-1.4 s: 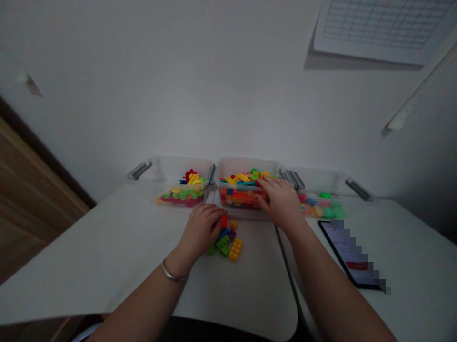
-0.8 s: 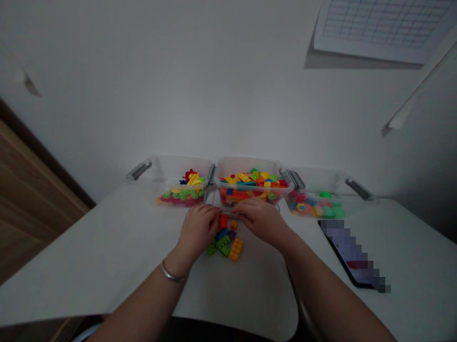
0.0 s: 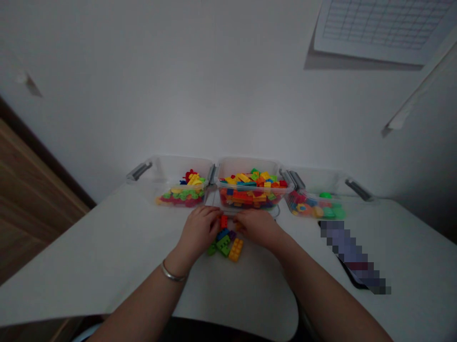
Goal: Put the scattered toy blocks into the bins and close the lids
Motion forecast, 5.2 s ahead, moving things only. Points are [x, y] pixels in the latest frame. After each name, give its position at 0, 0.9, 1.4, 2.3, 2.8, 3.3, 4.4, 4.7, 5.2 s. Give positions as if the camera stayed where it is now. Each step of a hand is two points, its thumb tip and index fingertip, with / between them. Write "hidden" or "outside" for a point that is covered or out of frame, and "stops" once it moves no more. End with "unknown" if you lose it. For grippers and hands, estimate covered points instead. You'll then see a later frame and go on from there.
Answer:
small orange block: [236, 226] [283, 180] hidden hidden hidden hidden hidden hidden hidden
bright red-orange block: [224, 221] [224, 221] [224, 221] [228, 225] [237, 227] [237, 227] [228, 215] [228, 217] [261, 183]
orange block: hidden hidden hidden hidden hidden [226, 226] [220, 216] [219, 218] [217, 211]
left hand: [217, 220]/[223, 215] [219, 220]/[225, 215] [220, 223]/[227, 215] [213, 219]/[216, 211] [220, 223]/[226, 214] [220, 223]/[227, 218] [224, 219]/[225, 211] [228, 221]/[226, 215] [219, 215]/[219, 207]
right hand: [239, 225]/[236, 224] [286, 180]/[283, 179] [282, 181]/[278, 173] [234, 227]/[222, 222] [242, 224]/[238, 223] [242, 224]/[241, 223] [233, 225]/[228, 213] [230, 223]/[229, 215] [259, 191]/[257, 183]

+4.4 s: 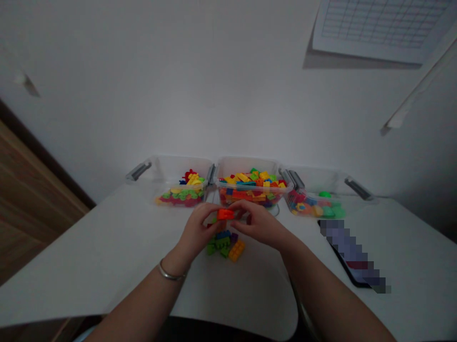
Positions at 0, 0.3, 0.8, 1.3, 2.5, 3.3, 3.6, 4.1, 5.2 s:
bright red-orange block: [226, 215] [227, 217] [259, 183] [275, 178] [268, 177] stops
orange block: [219, 216] [218, 218] [216, 210] [217, 209] [222, 217] [248, 197] [282, 178] hidden hidden
narrow yellow block: [222, 224] [222, 224] [222, 224] [222, 224] [222, 224] [222, 224] [222, 224] [222, 221] [223, 213]
right hand: [231, 224]/[227, 212] [229, 223]/[228, 214] [258, 190]/[256, 183] [282, 179]/[280, 176] [226, 217]/[227, 212] [249, 200]/[246, 194] [283, 182]/[280, 173] [278, 183]/[272, 182] [228, 220]/[226, 213]

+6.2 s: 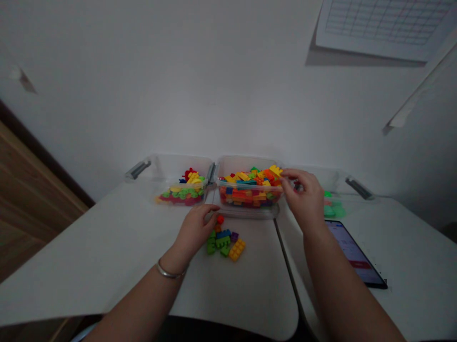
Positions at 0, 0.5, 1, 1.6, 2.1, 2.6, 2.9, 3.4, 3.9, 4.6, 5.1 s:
narrow yellow block: [276, 172] [268, 177] [264, 177] [264, 177] [264, 177] [264, 177] hidden hidden hidden hidden hidden
small red-orange block: [221, 219] [221, 219] [221, 219] [225, 222] [232, 223] [237, 216] [263, 184] [281, 179] [278, 179] stops
small green block: hidden hidden hidden [220, 224] [226, 226] [227, 227] [227, 227] [227, 227] [227, 227] [228, 228] [236, 225]
left hand: [216, 215]/[219, 210] [213, 215]/[216, 210] [214, 218]/[220, 214] [216, 221]/[224, 217] [222, 227]/[233, 222] [221, 224]/[226, 222] [222, 225]/[229, 222] [222, 226]/[230, 223] [219, 223]/[225, 219] [213, 220]/[218, 216] [216, 223]/[219, 219]
right hand: [283, 178]/[279, 176] [274, 183]/[270, 181] [271, 185]/[268, 176] [233, 220]/[229, 217] [232, 226]/[230, 222] [237, 218]/[233, 215] [264, 189]/[263, 181] [287, 179]/[281, 178] [277, 183]/[275, 174] [235, 226]/[222, 226] [239, 225]/[233, 224]

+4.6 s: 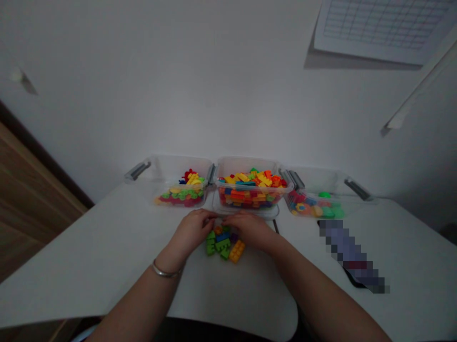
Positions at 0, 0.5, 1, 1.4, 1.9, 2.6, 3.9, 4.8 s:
small green block: [226, 229] [235, 226] [274, 177] [275, 179] hidden hidden hidden hidden
small purple block: [233, 238] [233, 238] [233, 238] [233, 238] [233, 238] [233, 238] [278, 177] hidden
left hand: [212, 220]/[217, 217] [215, 223]/[218, 220] [221, 228]/[223, 225] [222, 230]/[224, 226] [224, 230]/[225, 227] [216, 222]/[221, 219] stops
right hand: [234, 227]/[221, 227] [238, 226]/[232, 225] [277, 184]/[276, 181] [279, 182]/[275, 181] [270, 187]/[270, 178] [239, 225]/[232, 229] [276, 180]/[275, 169] [271, 185]/[269, 179]

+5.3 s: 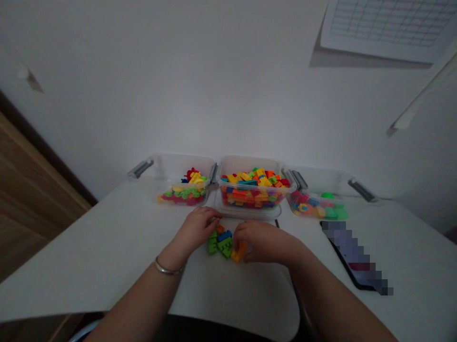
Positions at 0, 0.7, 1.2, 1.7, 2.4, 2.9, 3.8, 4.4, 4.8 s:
wide yellow block: [239, 253] [246, 234] [279, 176] [267, 181] [262, 182] stops
long blue block: [225, 236] [225, 236] [225, 236] [225, 236] [225, 236] [223, 236] [244, 201] [275, 184] hidden
right hand: [245, 258]/[236, 253] [253, 233]/[243, 233] [284, 179]/[287, 174] [276, 184]/[272, 181] [263, 191]/[264, 176] [229, 232]/[221, 237] [254, 203]/[246, 202] [280, 183]/[275, 181] [271, 186]/[267, 186]

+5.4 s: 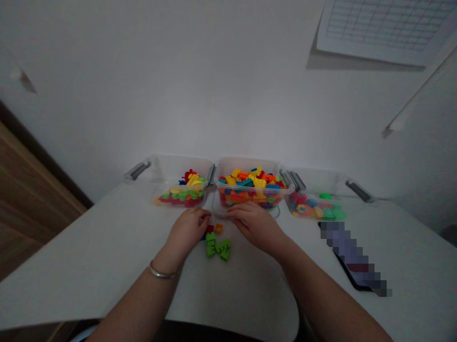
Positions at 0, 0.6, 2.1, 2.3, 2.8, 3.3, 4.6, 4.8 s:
small dark red block: [210, 229] [212, 229] [221, 224] [221, 224] [222, 226] [229, 229] [271, 177] [271, 178]
small dark blue block: [204, 237] [204, 237] [216, 229] [216, 229] [216, 229] [216, 230] [218, 215] [219, 216]
left hand: [207, 218]/[211, 217] [214, 224]/[217, 225] [215, 223]/[222, 222] [214, 224]/[222, 224] [212, 225]/[220, 224] [212, 228]/[220, 224] [215, 213]/[218, 209] [217, 213]/[217, 209]
right hand: [234, 219]/[224, 218] [227, 232]/[218, 232] [266, 189]/[265, 178] [267, 188]/[267, 178] [230, 224]/[220, 219] [230, 229]/[227, 232] [267, 189]/[265, 178] [267, 189]/[265, 176]

